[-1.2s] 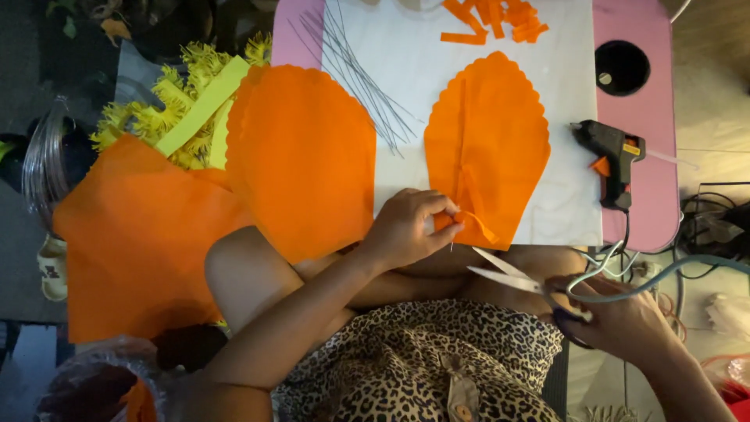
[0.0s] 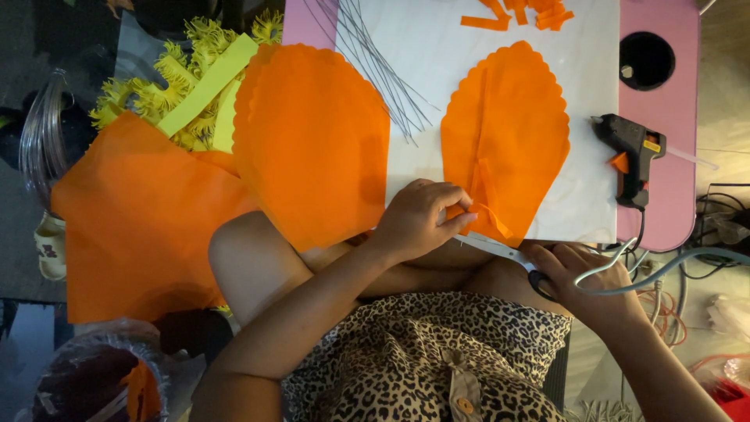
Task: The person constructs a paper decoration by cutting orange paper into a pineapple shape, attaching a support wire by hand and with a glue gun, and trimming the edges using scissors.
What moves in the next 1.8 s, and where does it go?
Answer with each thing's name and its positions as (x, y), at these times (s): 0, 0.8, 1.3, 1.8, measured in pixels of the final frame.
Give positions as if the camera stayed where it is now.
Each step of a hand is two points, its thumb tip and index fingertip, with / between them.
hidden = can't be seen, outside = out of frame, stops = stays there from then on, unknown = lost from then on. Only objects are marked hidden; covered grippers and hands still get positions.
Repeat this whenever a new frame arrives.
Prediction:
scissors with dark handles: (518, 258) (523, 221) (531, 223) (525, 216)
long narrow orange paper strip: (480, 206) (381, 189) (443, 222) (457, 231)
left hand: (476, 217)/(468, 210) (403, 194)/(400, 190) (458, 229)/(462, 230) (455, 224)/(456, 233)
right hand: (540, 270)/(525, 249) (491, 264)/(522, 226) (476, 248)/(514, 240) (472, 241)/(500, 227)

